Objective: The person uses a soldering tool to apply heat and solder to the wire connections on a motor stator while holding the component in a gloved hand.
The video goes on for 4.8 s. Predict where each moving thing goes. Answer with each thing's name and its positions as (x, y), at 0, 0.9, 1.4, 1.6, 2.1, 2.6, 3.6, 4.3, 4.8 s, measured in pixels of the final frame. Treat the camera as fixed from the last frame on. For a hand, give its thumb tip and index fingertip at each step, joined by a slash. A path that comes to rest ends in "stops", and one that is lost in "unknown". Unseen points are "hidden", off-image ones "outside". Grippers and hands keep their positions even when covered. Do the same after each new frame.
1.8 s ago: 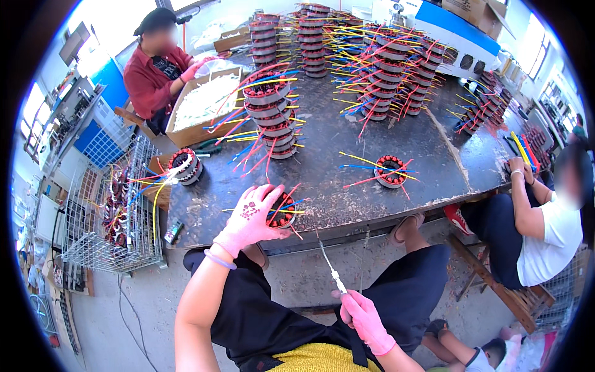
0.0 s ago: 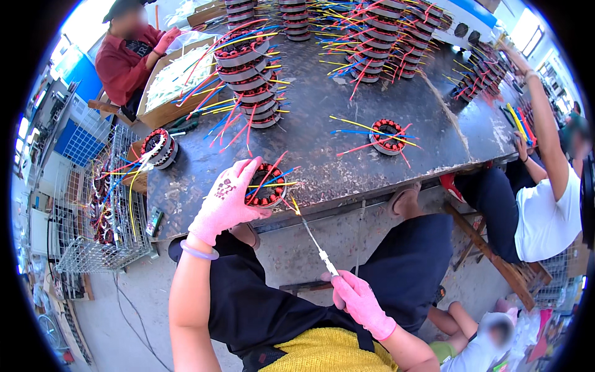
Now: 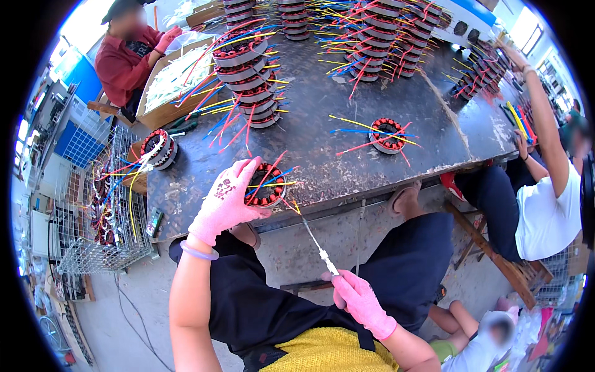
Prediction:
soldering torch with thin metal nozzle: (326, 259) (326, 258) (325, 259) (326, 258) (324, 258) (326, 259) (324, 258) (325, 258) (347, 250)
left hand: (264, 214)/(258, 158) (266, 215)/(257, 160) (266, 215)/(256, 160) (269, 216)/(257, 161) (266, 215)/(256, 159) (265, 215)/(256, 159) (265, 215)/(255, 161) (266, 215)/(256, 160) (269, 206)/(251, 148)
right hand: (336, 279)/(326, 282) (336, 279)/(325, 279) (334, 279)/(323, 280) (335, 280)/(324, 280) (334, 279)/(322, 279) (334, 278)/(322, 278) (333, 278)/(321, 278) (335, 277)/(322, 278) (353, 272)/(340, 270)

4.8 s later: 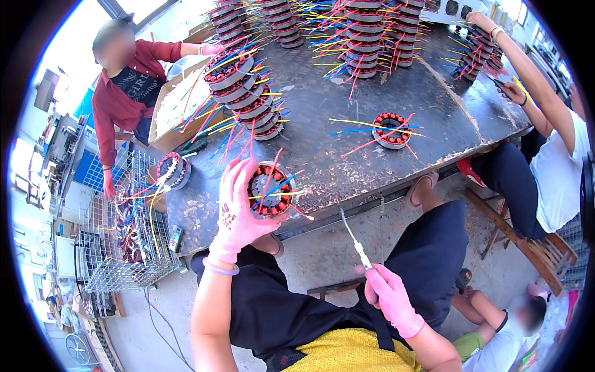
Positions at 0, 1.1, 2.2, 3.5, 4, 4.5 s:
motor stator with red coils and colored wires: (268, 191) (258, 196) (262, 205) (274, 201) stops
soldering torch with thin metal nozzle: (361, 251) (365, 248) (362, 249) (344, 263) stops
left hand: (280, 214)/(254, 162) (212, 193)/(259, 176) (222, 201)/(277, 184) (279, 226)/(270, 176) stops
right hand: (368, 272)/(356, 271) (374, 266)/(361, 268) (373, 267)/(360, 270) (354, 284)/(343, 285) stops

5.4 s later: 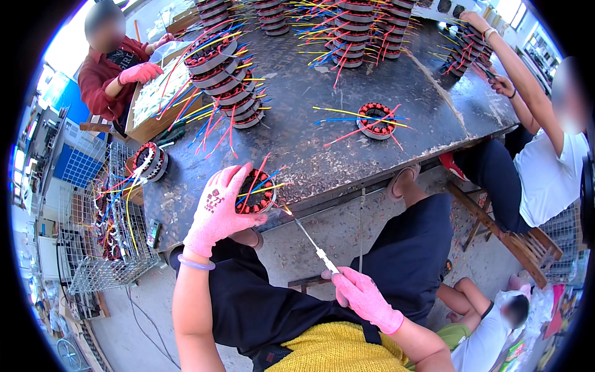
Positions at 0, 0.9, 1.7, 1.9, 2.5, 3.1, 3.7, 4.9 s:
motor stator with red coils and colored wires: (254, 193) (253, 192) (236, 185) (233, 189) (242, 191) (241, 188) (241, 183) (253, 197)
soldering torch with thin metal nozzle: (324, 258) (323, 257) (347, 243) (345, 243) (345, 244) (345, 245) (344, 245) (324, 250)
left hand: (263, 218)/(249, 165) (261, 218)/(249, 165) (194, 182)/(234, 166) (185, 184)/(235, 167) (205, 183)/(249, 171) (219, 186)/(245, 166) (248, 208)/(241, 163) (257, 225)/(258, 170)
right hand: (336, 277)/(324, 278) (335, 278)/(323, 279) (357, 262)/(343, 262) (355, 261)/(341, 263) (356, 262)/(342, 265) (356, 262)/(342, 266) (354, 264)/(342, 265) (337, 271)/(326, 272)

